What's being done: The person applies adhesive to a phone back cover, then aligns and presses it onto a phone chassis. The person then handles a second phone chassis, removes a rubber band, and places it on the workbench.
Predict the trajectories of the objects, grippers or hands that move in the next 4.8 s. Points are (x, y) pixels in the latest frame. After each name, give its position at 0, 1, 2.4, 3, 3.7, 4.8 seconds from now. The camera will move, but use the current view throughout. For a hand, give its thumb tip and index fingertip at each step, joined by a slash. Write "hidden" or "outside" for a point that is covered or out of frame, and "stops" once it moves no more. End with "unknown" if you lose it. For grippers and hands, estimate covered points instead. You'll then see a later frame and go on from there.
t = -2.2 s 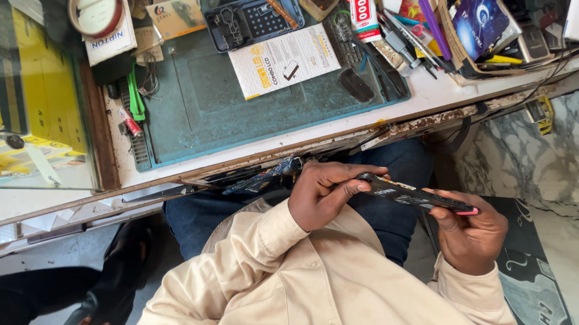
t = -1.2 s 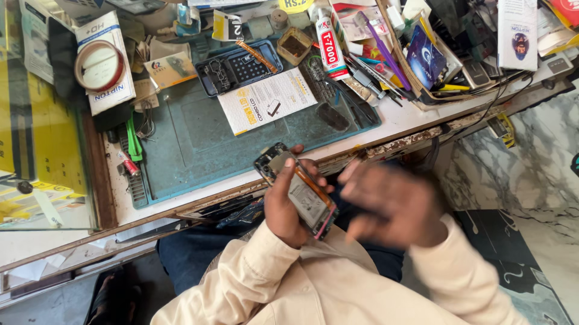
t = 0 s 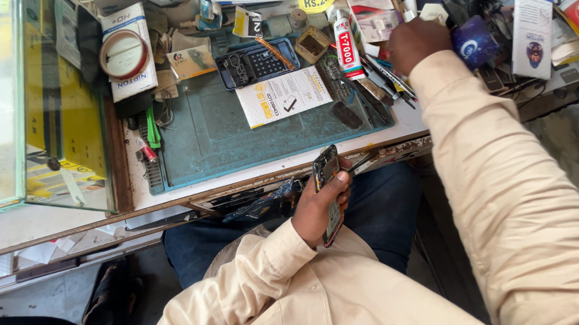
open phone chassis with battery: (329, 196) (335, 184) (353, 182) (333, 189) (357, 203) (373, 221)
pink rubber band: hidden (360, 136) (362, 182) (402, 169) (359, 207) (386, 209)
left hand: (345, 175)/(350, 167) (342, 175)/(361, 134) (363, 192)/(367, 172) (343, 195)/(366, 174) (354, 221)/(359, 191) (366, 241)/(383, 197)
right hand: (387, 48)/(386, 46) (371, 143)/(371, 144) (386, 194)/(379, 185) (576, 181)/(486, 144) outside/(335, 257) (428, 238)/(377, 178)

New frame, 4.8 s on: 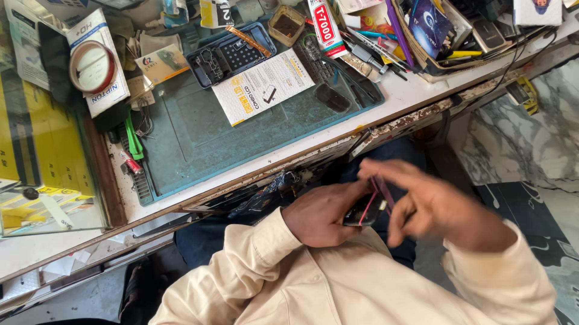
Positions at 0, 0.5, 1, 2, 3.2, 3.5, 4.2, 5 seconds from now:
open phone chassis with battery: (364, 209) (354, 187) (334, 202) (317, 164) (313, 160) (312, 160) (295, 149) (261, 95)
pink rubber band: (369, 200) (351, 190) (343, 173) (299, 128) (290, 132) (289, 133) (263, 129) hidden
left hand: (358, 231)/(372, 183) (357, 209)/(367, 192) (342, 194)/(364, 191) (300, 129)/(337, 132) (289, 135)/(324, 127) (289, 136)/(326, 127) (265, 128)/(296, 109) (253, 127)/(219, 87)
right hand: (410, 231)/(360, 166) (370, 197)/(368, 185) (372, 177)/(373, 170) (383, 169)/(371, 164) (347, 190)/(340, 174) (342, 189)/(337, 174) (327, 196)/(340, 141) (297, 116)/(273, 64)

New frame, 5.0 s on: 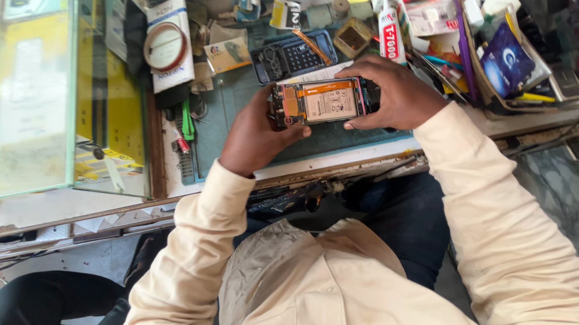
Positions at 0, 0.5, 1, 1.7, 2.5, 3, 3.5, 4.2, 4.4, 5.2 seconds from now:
orange flex cable: (313, 47) (313, 47) (313, 47) (306, 41) (306, 20) (327, 79) (313, 97) (326, 97) (326, 99) (328, 103)
left hand: (306, 132)/(280, 86) (301, 138)/(274, 96) (295, 140)/(274, 98) (296, 138)/(273, 90) (295, 138)/(274, 93) (289, 129)/(273, 93) (315, 104)/(311, 66) (322, 102)/(324, 92) (324, 105)/(326, 94) (324, 112)/(324, 100)
right hand: (351, 128)/(340, 75) (349, 131)/(337, 81) (347, 136)/(334, 84) (313, 54)/(319, 47) (313, 32)/(318, 23) (343, 88)/(340, 78) (343, 98)/(338, 87) (362, 93)/(361, 87) (361, 98)/(361, 91) (353, 100)/(355, 94)

